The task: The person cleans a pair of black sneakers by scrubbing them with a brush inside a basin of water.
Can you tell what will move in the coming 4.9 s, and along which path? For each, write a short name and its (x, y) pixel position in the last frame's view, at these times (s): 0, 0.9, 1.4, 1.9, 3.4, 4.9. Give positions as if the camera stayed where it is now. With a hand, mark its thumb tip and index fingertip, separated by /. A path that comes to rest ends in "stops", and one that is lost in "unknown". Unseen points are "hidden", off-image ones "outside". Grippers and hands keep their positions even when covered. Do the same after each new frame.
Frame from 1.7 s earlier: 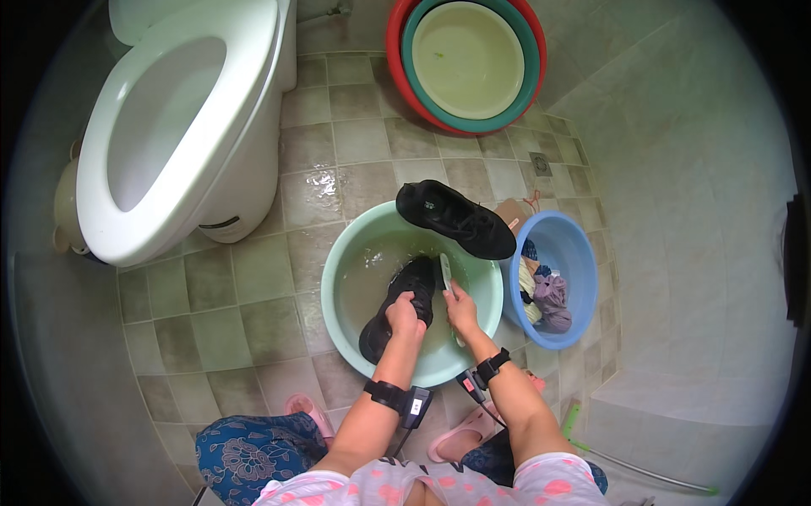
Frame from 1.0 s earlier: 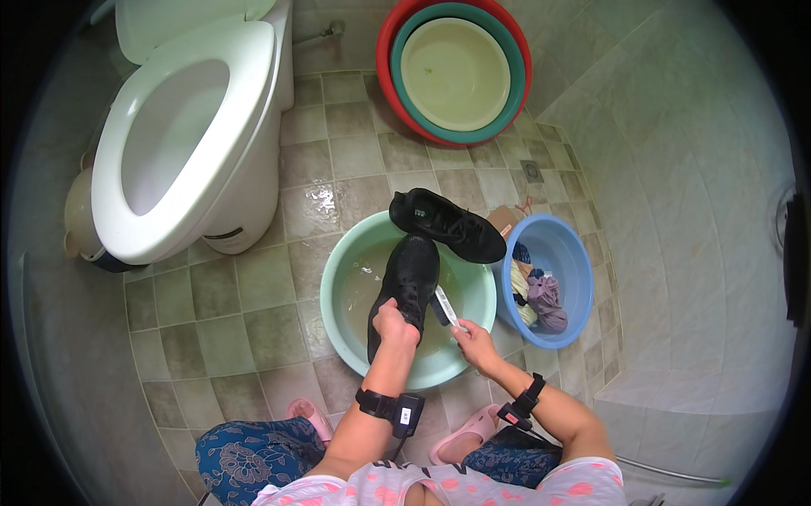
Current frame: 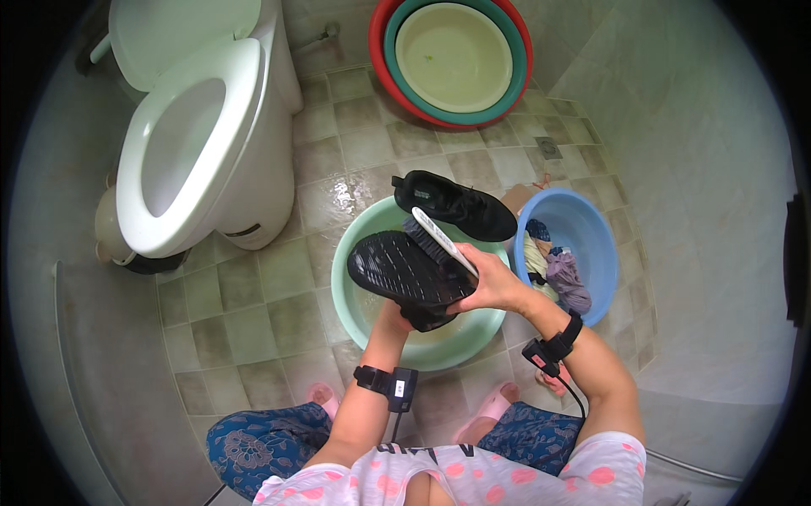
black sneaker: (411, 273) (436, 211) (425, 230) (409, 251) (383, 235) (372, 257)
white scrub brush: (447, 245) (486, 261) (467, 277) (441, 249) hidden hidden
left hand: (405, 271)/(424, 259) (384, 237)/(418, 243) (409, 268)/(403, 214) (398, 236)/(397, 225) (413, 251)/(386, 208) (361, 238)/(381, 246)
right hand: (453, 309)/(445, 248) (477, 208)/(437, 214) (452, 223)/(417, 236) (439, 244)/(424, 263) (423, 248)/(412, 251) (409, 267)/(400, 261)

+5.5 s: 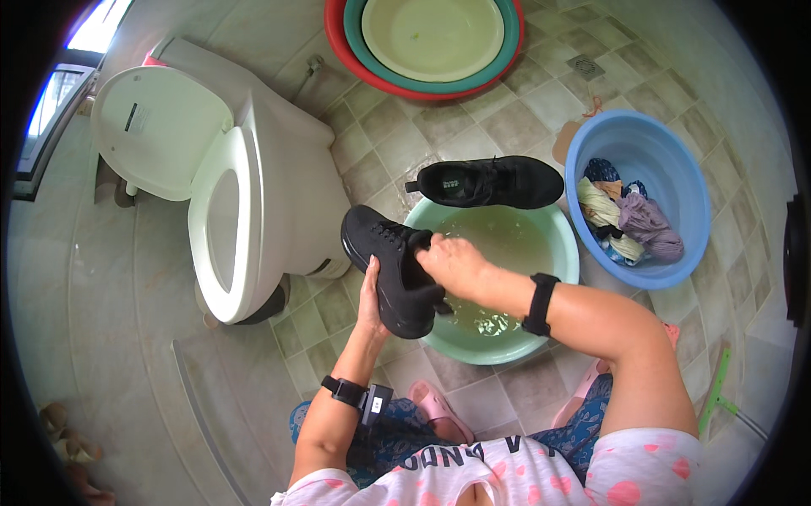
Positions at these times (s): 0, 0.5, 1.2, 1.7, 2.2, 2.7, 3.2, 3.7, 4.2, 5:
black sneaker: (393, 268) (397, 275) (372, 270) (378, 270) (383, 268) (386, 270) (379, 270) (381, 274) (390, 278) (423, 291)
white scrub brush: hidden hidden (416, 285) (422, 281) (429, 283) (430, 289) (416, 285) (417, 284) (425, 197) (400, 234)
left hand: (376, 257)/(410, 253) (373, 261)/(407, 257) (348, 261)/(378, 252) (355, 261)/(383, 253) (363, 260)/(391, 253) (366, 261)/(390, 255) (354, 262)/(383, 253) (353, 265)/(384, 255) (377, 267)/(413, 264) (396, 267)/(436, 265)
right hand: (432, 266)/(433, 260) (420, 265)/(418, 265) (444, 290)/(430, 293) (459, 294)/(445, 288) (464, 294)/(447, 283) (462, 302)/(445, 290) (446, 294)/(431, 288) (445, 293)/(431, 285) (467, 231)/(470, 227) (443, 267)/(440, 241)

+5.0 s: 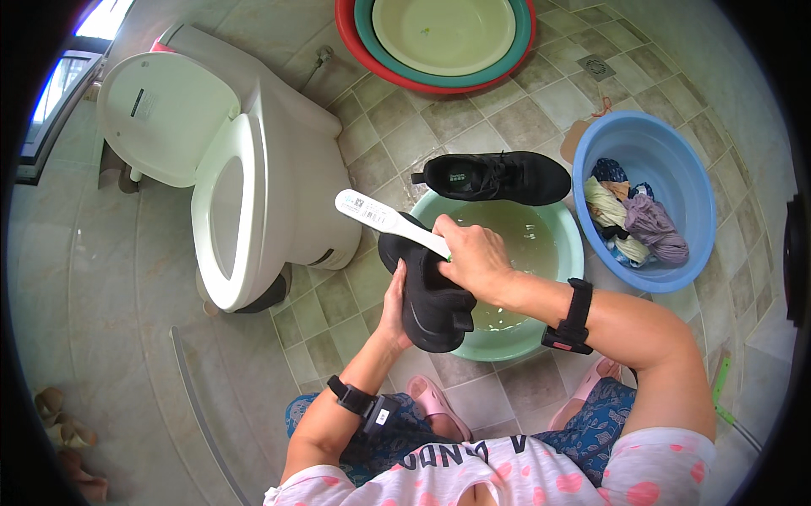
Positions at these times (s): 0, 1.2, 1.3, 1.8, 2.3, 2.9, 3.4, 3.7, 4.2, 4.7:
black sneaker: (424, 285) (434, 283) (433, 285) (446, 287) (444, 296) (440, 294) (448, 287) (434, 297) (438, 290) (444, 296)
white scrub brush: (403, 226) (435, 198) (441, 197) (421, 204) (396, 245) (387, 244) (419, 234) (407, 238) (433, 225) (428, 221)
left hand: (398, 260)/(439, 259) (419, 264)/(458, 271) (410, 261)/(441, 261) (422, 292)/(439, 274) (428, 293)/(426, 291) (424, 290)/(419, 292) (423, 275)/(422, 273) (416, 267)/(414, 267) (405, 256)/(408, 252) (403, 273)/(435, 268)
right hand: (446, 261)/(444, 235) (454, 244)/(458, 233) (456, 245)/(457, 236) (448, 252)/(451, 242) (437, 282)/(434, 271) (433, 286)/(430, 271) (455, 269)/(455, 260) (434, 290)/(440, 262) (435, 257)/(436, 261) (430, 246)/(434, 258)

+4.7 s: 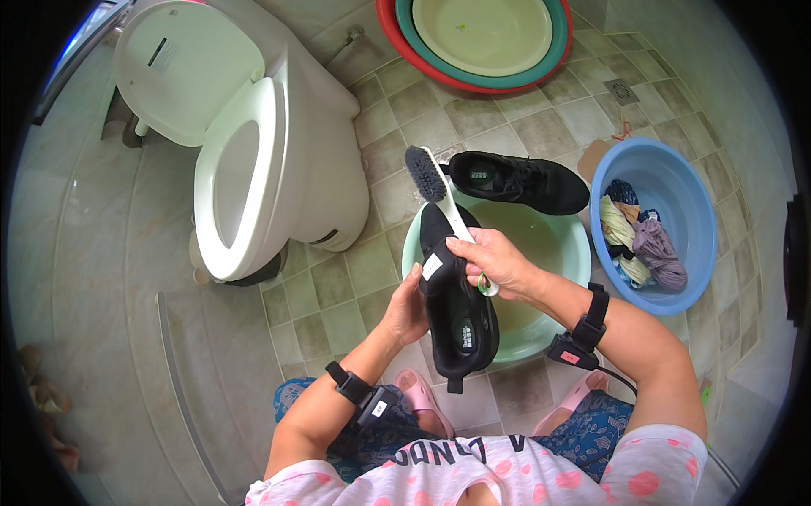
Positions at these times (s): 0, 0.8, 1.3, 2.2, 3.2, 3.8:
black sneaker: (456, 291) (424, 292) (428, 296) (466, 294) (489, 293) (485, 294)
white scrub brush: (452, 214) (495, 252) (500, 259) (487, 248) (493, 244) (500, 246)
left hand: (416, 263)/(446, 262) (403, 263)/(446, 265) (418, 271)/(449, 275) (453, 273)/(474, 281) (478, 259)/(481, 268) (460, 259)/(472, 265)
right hand: (451, 239)/(453, 252) (511, 272)/(516, 272) (515, 281)/(513, 276) (485, 285)/(487, 259) (496, 271)/(502, 270) (511, 263)/(515, 266)

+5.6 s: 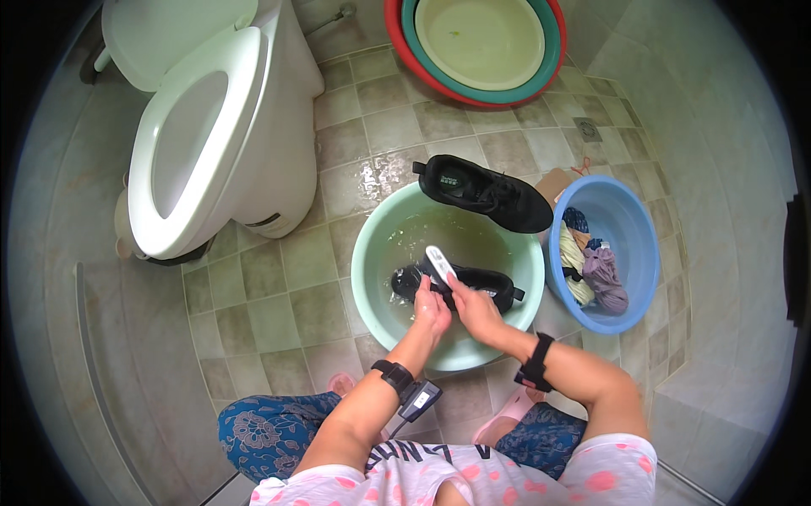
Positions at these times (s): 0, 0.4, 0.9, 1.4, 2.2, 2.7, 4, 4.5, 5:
black sneaker: (456, 286) (456, 288) (455, 286) (454, 285) (447, 288) (441, 269) (446, 275) (448, 270) (444, 268)
white scrub brush: (446, 271) (445, 289) (481, 249) (449, 272) (462, 267) (454, 261) (486, 260) (471, 277) hidden
left hand: (423, 275)/(437, 268) (423, 279)/(438, 272) (421, 278)/(437, 271) (425, 276)/(436, 267) (442, 302)/(427, 279) (438, 296)/(429, 287) (438, 271)/(433, 260) (437, 263)/(430, 259) (430, 264)/(429, 268)
right hand: (456, 297)/(450, 276) (458, 319)/(451, 295) (490, 257)/(483, 239) (466, 297)/(461, 273) (481, 290)/(485, 278) (476, 286)/(479, 273) (511, 289)/(495, 266) (495, 294)/(478, 277) (467, 291)/(453, 274)

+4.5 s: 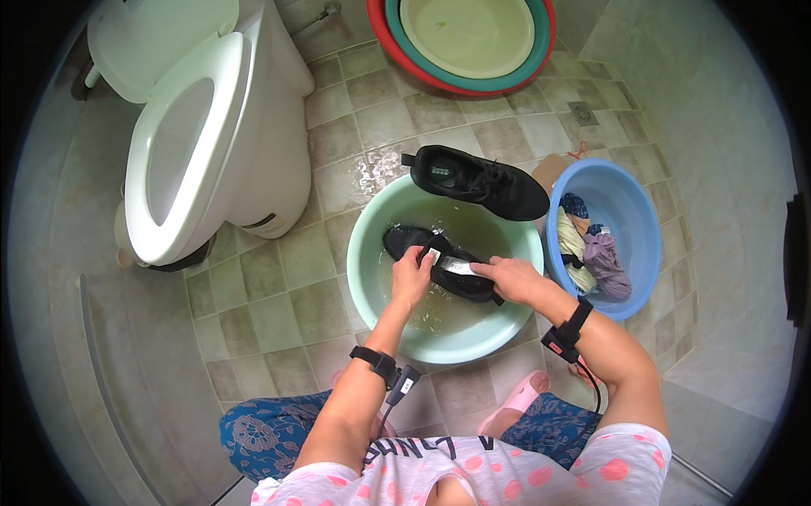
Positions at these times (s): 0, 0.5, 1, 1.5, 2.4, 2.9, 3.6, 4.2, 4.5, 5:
black sneaker: (444, 262) (439, 260) (437, 262) (428, 269) (422, 275) stops
white scrub brush: (466, 268) hidden hidden hidden (443, 271) (441, 267) (438, 271) (436, 273) hidden hidden
left hand: (431, 255)/(424, 251) (425, 256)/(424, 260) (420, 257)/(407, 257) (412, 263)/(444, 264) (399, 259)/(440, 265) (401, 260)/(438, 269) (403, 254)/(436, 263) (399, 255)/(428, 263) (400, 255)/(431, 263) (400, 255)/(432, 269)
right hand: (492, 285)/(474, 268) (463, 282)/(448, 265) (455, 273)/(444, 254) (454, 271)/(444, 273) (463, 287)/(458, 281) (455, 286)/(452, 283) (453, 276)/(451, 269) (451, 279)/(444, 277) (444, 271)/(441, 267) (434, 271)/(423, 265)

